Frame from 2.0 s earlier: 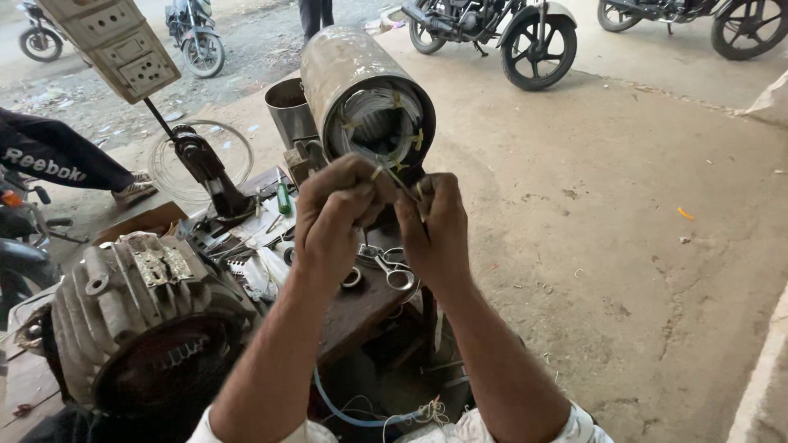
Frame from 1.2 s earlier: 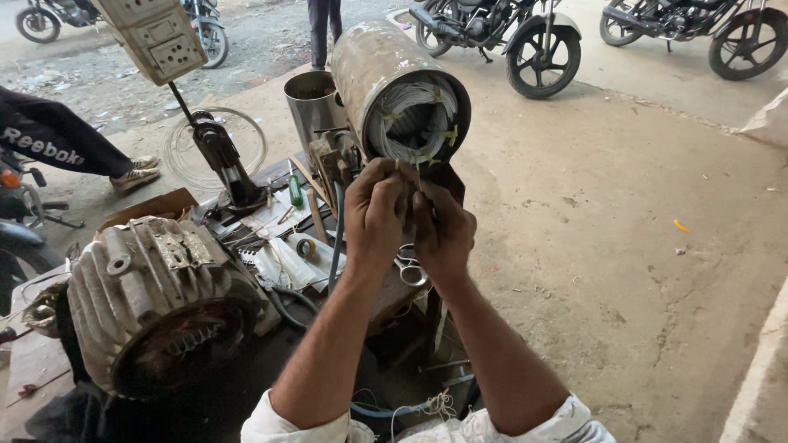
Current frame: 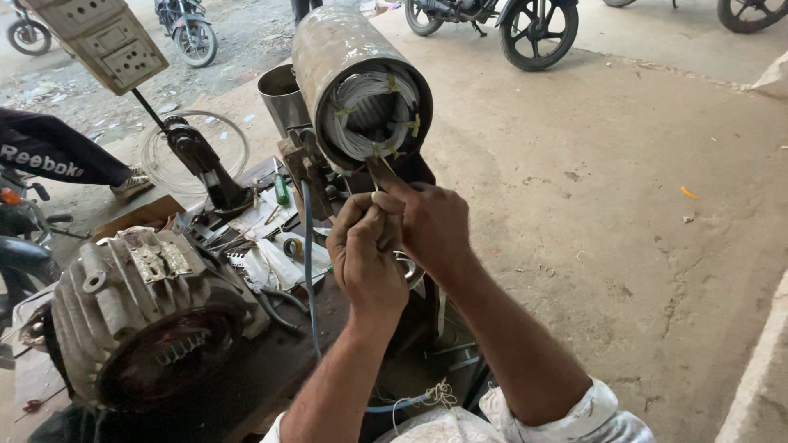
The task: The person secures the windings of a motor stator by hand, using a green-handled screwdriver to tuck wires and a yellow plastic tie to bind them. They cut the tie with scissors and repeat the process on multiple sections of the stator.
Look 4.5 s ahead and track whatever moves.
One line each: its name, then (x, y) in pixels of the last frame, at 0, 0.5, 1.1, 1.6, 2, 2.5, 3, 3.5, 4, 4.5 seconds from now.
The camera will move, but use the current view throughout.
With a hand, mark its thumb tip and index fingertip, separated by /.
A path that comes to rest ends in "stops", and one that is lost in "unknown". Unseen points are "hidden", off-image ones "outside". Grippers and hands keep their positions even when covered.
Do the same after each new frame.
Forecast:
yellow plastic tie: (377, 192) (398, 202) (383, 197) (383, 196) (367, 236) (367, 256) (364, 229) (361, 201) (358, 172) (356, 161)
left hand: (370, 217)/(393, 211) (392, 245)/(400, 222) (392, 237)/(391, 218) (376, 221)/(375, 221) (367, 196)/(361, 198) (373, 209)/(367, 203) (374, 211)/(364, 210) (365, 212)/(355, 214) (365, 225)/(354, 233) (356, 256)/(348, 254)
right hand: (376, 196)/(375, 160) (412, 227)/(409, 213) (401, 219)/(396, 193) (404, 222)/(396, 214) (359, 177)/(328, 162) (375, 195)/(335, 177) (372, 196)/(334, 188) (356, 191)/(330, 178) (374, 146)/(331, 143) (400, 50)/(363, 52)

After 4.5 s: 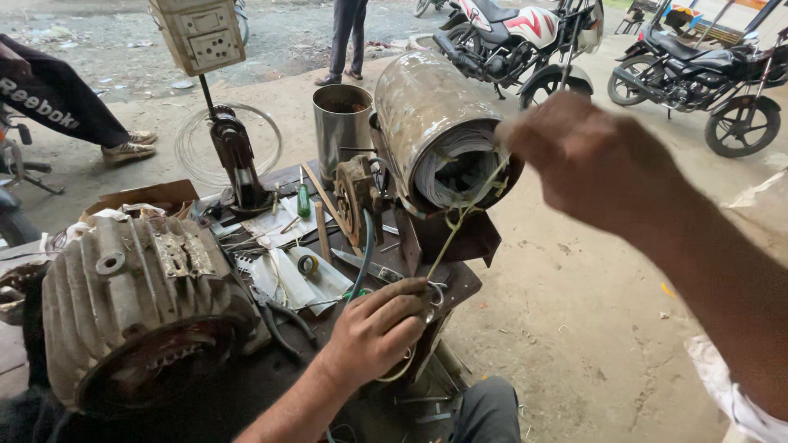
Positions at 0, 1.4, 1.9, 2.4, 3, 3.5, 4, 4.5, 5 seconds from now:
yellow plastic tie: (458, 226) (446, 234) (437, 241) (468, 251) (455, 255) (469, 246) (467, 223) (520, 241) (494, 221)
left hand: (423, 322)/(417, 318) (462, 320)/(476, 307) (456, 322)/(474, 304) (479, 304)/(496, 279) (481, 329)/(494, 327) (465, 289)/(479, 258) (366, 204)/(372, 204) (431, 232)/(433, 241) (417, 230)/(412, 225)
right hand: (538, 134)/(507, 128) (469, 193)/(459, 191) (469, 205)/(468, 201) (497, 309)/(495, 307) (482, 315)/(464, 288) (478, 285)/(486, 264) (546, 232)/(547, 229) (642, 250)/(615, 266) (569, 187)/(568, 207)

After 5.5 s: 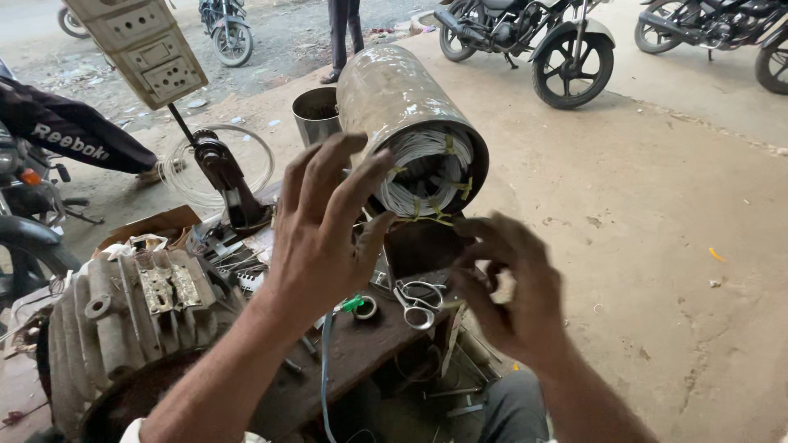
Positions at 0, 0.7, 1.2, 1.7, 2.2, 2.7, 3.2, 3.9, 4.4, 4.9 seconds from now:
yellow plastic tie: (443, 223) (443, 223) (443, 223) (443, 223) (444, 259) (448, 258) (441, 264) (460, 257) (473, 262) (465, 268)
large metal scissors: (406, 295) (406, 295) (408, 307) (428, 319) (492, 398) (596, 378) (563, 263) (599, 194) (594, 202) (587, 183)
left hand: (388, 213)/(370, 154) (389, 192)/(350, 113) (404, 282)/(387, 228) (399, 274)/(371, 251) (471, 295)/(462, 295) (461, 282)/(475, 307) (455, 318)/(441, 337) (473, 299)/(459, 318) (474, 291)/(460, 305) (462, 300)/(450, 317)
right hand: (464, 264)/(504, 214) (409, 243)/(413, 211) (413, 328)/(411, 312) (438, 350)/(450, 345) (493, 433)/(490, 437) outside/(575, 401) (614, 298)/(581, 274) (680, 227)/(669, 197) (659, 247)/(638, 200) (669, 206)/(656, 178)

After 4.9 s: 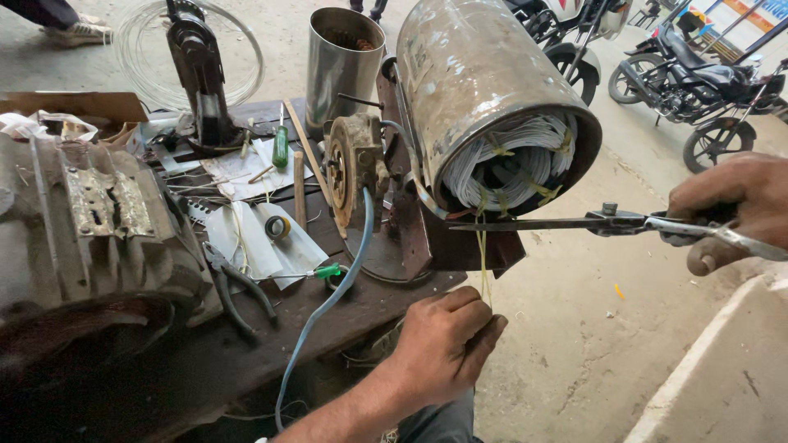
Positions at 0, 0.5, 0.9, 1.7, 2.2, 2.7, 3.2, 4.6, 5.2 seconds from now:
cylindrical motor stator with white windings: (495, 108) (495, 108) (495, 108) (495, 108) (495, 108) (495, 119) (488, 117) (481, 117) (482, 120)
yellow plastic tie: (485, 278) (469, 270) (383, 337) (362, 368) (478, 291) (578, 219) (491, 249) (500, 244) (493, 251)
large metal scissors: (622, 224) (616, 249) (551, 352) (404, 280) stops
left hand: (501, 323)/(481, 338) (477, 321)/(458, 329) (392, 372)/(382, 391) (365, 353)/(386, 355) (367, 323)/(365, 306) (345, 276)/(329, 227) (330, 268)/(330, 220) (354, 216)/(329, 119) (402, 225)/(407, 114)
right hand: (698, 273)/(688, 240) (665, 301)/(686, 287) (580, 399)/(588, 371) (411, 380)/(396, 359) (553, 301)/(600, 269) (523, 188)/(587, 152) (526, 176)/(578, 132) (523, 171)/(575, 116) (522, 175)/(578, 120)

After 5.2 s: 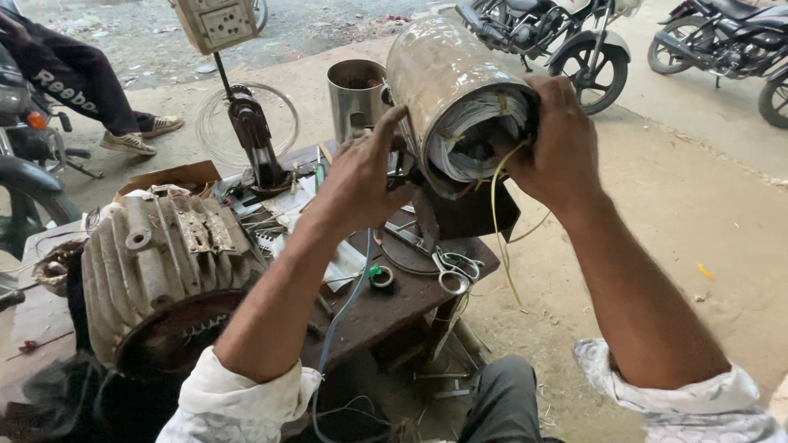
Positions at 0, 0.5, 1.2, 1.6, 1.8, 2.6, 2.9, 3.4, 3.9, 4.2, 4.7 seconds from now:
yellow plastic tie: (495, 203) (491, 195) (479, 192) (497, 197) (465, 202) (459, 190) (460, 186) (468, 195) (484, 234) (474, 229) (510, 225)
left hand: (415, 193)/(399, 108) (423, 194)/(396, 142) (444, 167)/(420, 114) (462, 179)/(423, 93) (458, 187)/(409, 114) (464, 207)/(411, 142) (454, 208)/(406, 134) (456, 203)/(440, 181) (463, 198)/(457, 184) (461, 197)/(463, 181) (470, 193)/(465, 184)
right hand: (498, 133)/(525, 80) (495, 138)/(527, 81) (489, 145)/(525, 79) (493, 145)/(524, 84) (493, 131)/(506, 77) (483, 179)/(526, 125) (486, 177)/(528, 137) (500, 192)/(529, 176) (487, 190)/(486, 169) (511, 176)/(494, 175) (500, 176)/(501, 159)

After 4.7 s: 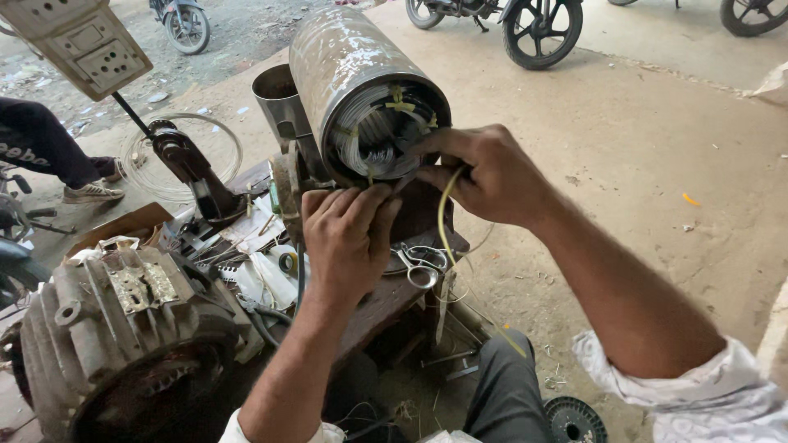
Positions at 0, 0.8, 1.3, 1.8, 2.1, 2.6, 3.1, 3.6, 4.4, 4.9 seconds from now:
cylindrical motor stator with white windings: (368, 98) (372, 95) (370, 95) (370, 82) (375, 79) (374, 80) (365, 76) (365, 81) (379, 92) (385, 100)
yellow plastic tie: (442, 221) (363, 197) (372, 199) (387, 194) (395, 199) (423, 221) (410, 226) (405, 237) (472, 314) (443, 319)
left hand: (391, 197)/(384, 188) (394, 192)/(382, 185) (389, 179)/(341, 151) (380, 159)/(323, 118) (383, 166)/(371, 120) (388, 175)/(381, 142) (379, 162)/(332, 117) (370, 190)/(364, 118) (388, 192)/(394, 135) (412, 305)/(403, 277)
right hand: (420, 171)/(417, 153) (408, 160)/(434, 138) (414, 158)/(434, 139) (421, 156)/(431, 132) (426, 158)/(436, 134) (426, 178)/(426, 122) (441, 169)/(423, 142) (429, 176)/(416, 121) (428, 186)/(425, 134) (465, 309)/(458, 305)

